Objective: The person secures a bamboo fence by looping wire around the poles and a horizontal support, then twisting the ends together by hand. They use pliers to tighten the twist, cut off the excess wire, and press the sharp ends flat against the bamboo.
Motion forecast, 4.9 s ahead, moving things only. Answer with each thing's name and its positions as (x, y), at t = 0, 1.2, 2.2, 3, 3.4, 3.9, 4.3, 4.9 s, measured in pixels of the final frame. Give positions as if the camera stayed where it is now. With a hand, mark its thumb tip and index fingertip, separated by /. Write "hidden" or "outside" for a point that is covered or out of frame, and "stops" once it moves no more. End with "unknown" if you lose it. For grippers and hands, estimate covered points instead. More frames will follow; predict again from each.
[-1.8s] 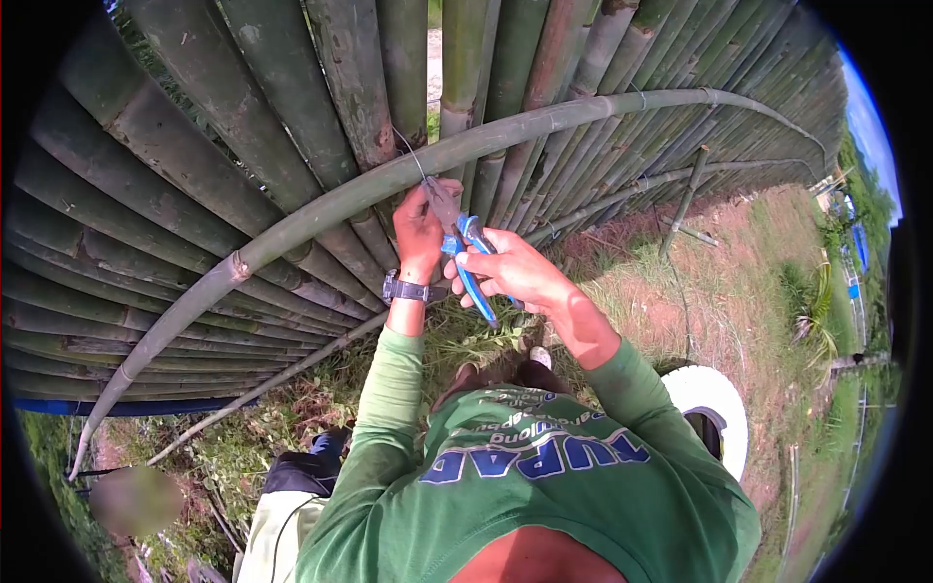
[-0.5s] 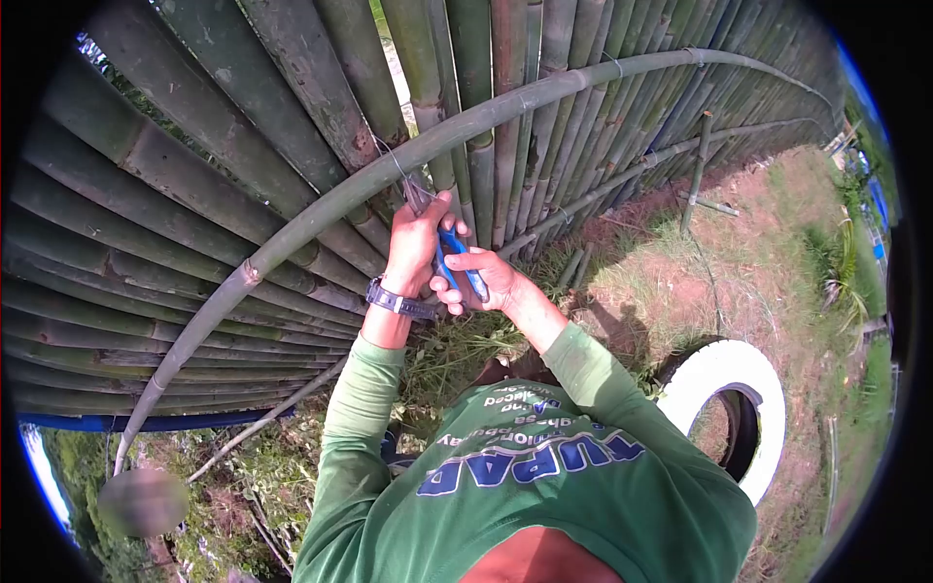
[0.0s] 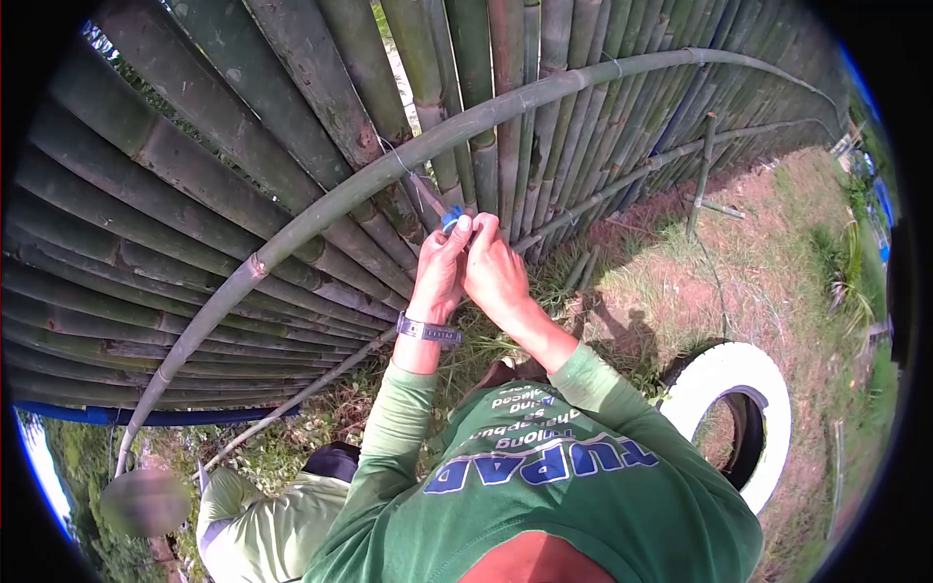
thin metal tie wire: (401, 162) (403, 165) (419, 168) (402, 163) stops
left hand: (459, 215)/(476, 210) (379, 186)/(366, 177) (350, 142)/(336, 105) (452, 169)/(452, 193) (446, 174)/(446, 199) (445, 170)/(452, 193) (445, 185)/(450, 190) (444, 174)/(443, 198)
right hand: (467, 251)/(484, 221) (448, 249)/(432, 257) (458, 242)/(444, 246) (472, 256)/(490, 212) (461, 249)/(456, 260) (466, 257)/(488, 217) (463, 253)/(463, 245) (470, 237)/(459, 256)

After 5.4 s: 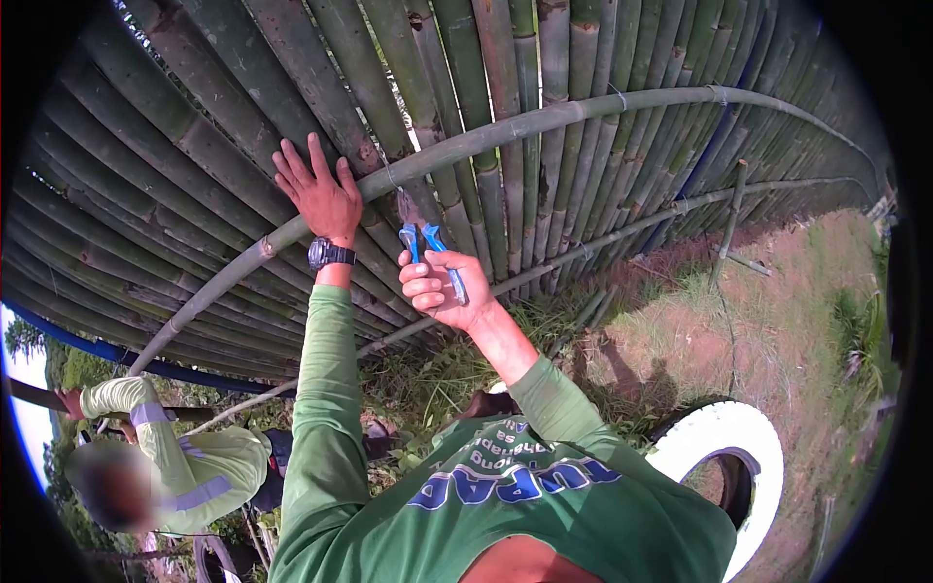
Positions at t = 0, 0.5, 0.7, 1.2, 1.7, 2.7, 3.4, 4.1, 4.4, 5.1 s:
blue-handled pliers: (418, 236) (447, 235) (455, 219) (431, 232) (447, 223) (421, 240) (456, 225) (435, 232) (446, 228) (431, 241)
left hand: (342, 157)/(316, 129) (332, 168)/(316, 135) (404, 221)/(384, 214) (435, 187)/(445, 210) (436, 204)/(445, 205) (328, 163)/(283, 157) (352, 202)/(319, 188) (441, 190)/(445, 207) (433, 203)/(429, 201) (437, 210)/(447, 234)
right hand: (434, 248)/(413, 253) (460, 259)/(459, 247) (475, 234)/(480, 210) (445, 263)/(435, 270) (471, 235)/(480, 206) (432, 272)/(409, 267) (470, 250)/(474, 231) (450, 261)/(443, 258) (454, 256)/(459, 238) (449, 249)/(424, 262)

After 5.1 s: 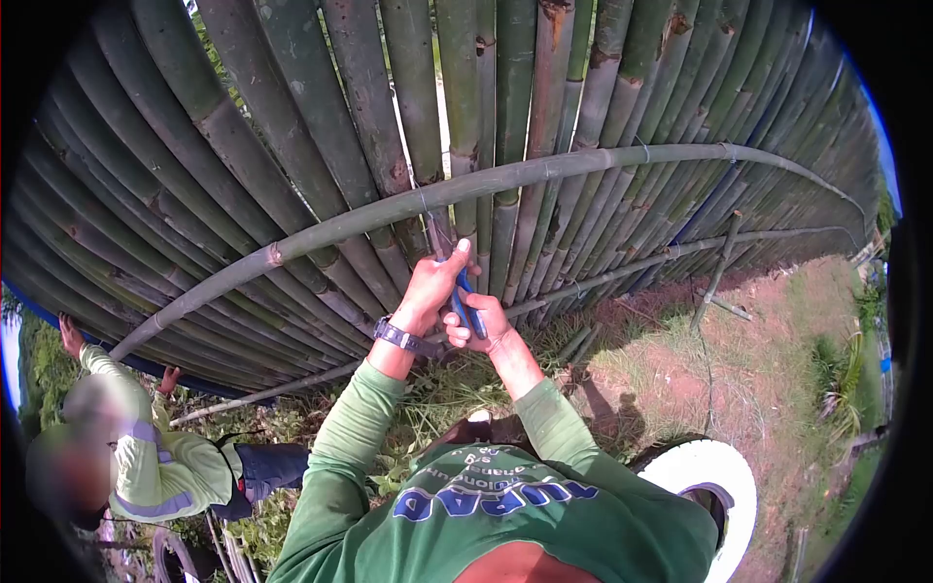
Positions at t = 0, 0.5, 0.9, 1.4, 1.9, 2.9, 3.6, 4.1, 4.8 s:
blue-handled pliers: (453, 273) (457, 269) (474, 268) (459, 268) (466, 255) (462, 268) (484, 253) (472, 257) (461, 269)
thin metal tie wire: (424, 204) (437, 203) (461, 211) (426, 205) (428, 200) (441, 206) (428, 207) stops
left hand: (465, 242)/(469, 266) (371, 161)/(324, 141) (375, 169)/(329, 143) (365, 176)/(328, 150) (473, 219)/(480, 235) (356, 186)/(323, 154) (354, 200)/(325, 170) (474, 222)/(477, 244) (367, 183)/(329, 161)
right hand: (470, 283)/(442, 293) (483, 283)/(439, 278) (494, 290)/(461, 276) (463, 302)/(459, 282) (485, 285)/(499, 258) (470, 274)/(452, 283) (506, 274)/(508, 251) (484, 295)/(504, 257) (479, 294)/(453, 286)

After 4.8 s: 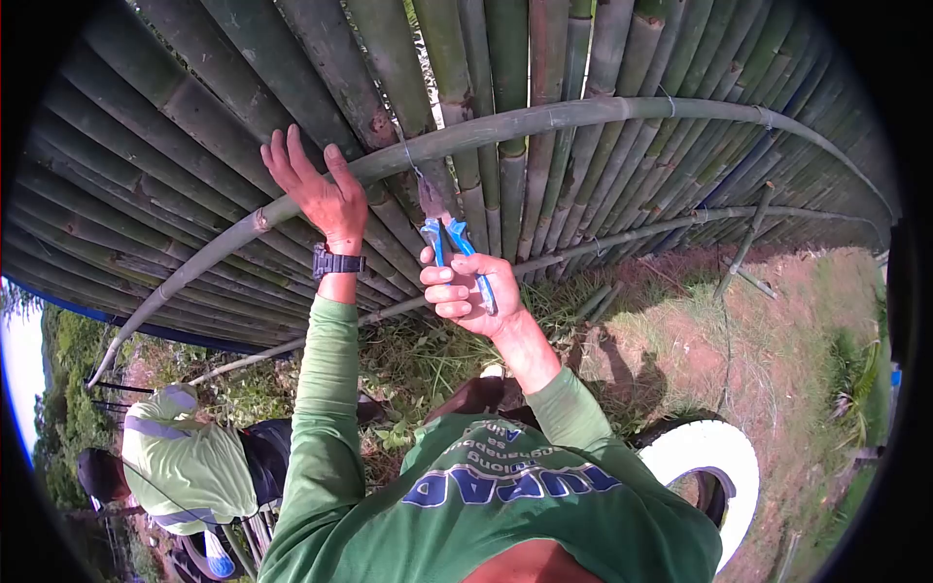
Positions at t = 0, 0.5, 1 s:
blue-handled pliers: (443, 232) (444, 235) (465, 212)
left hand: (336, 142)/(294, 124) (338, 127)/(294, 107) (468, 187)/(485, 203)
right hand: (464, 260)/(434, 251) (444, 274)/(432, 259) (492, 245)/(500, 210)

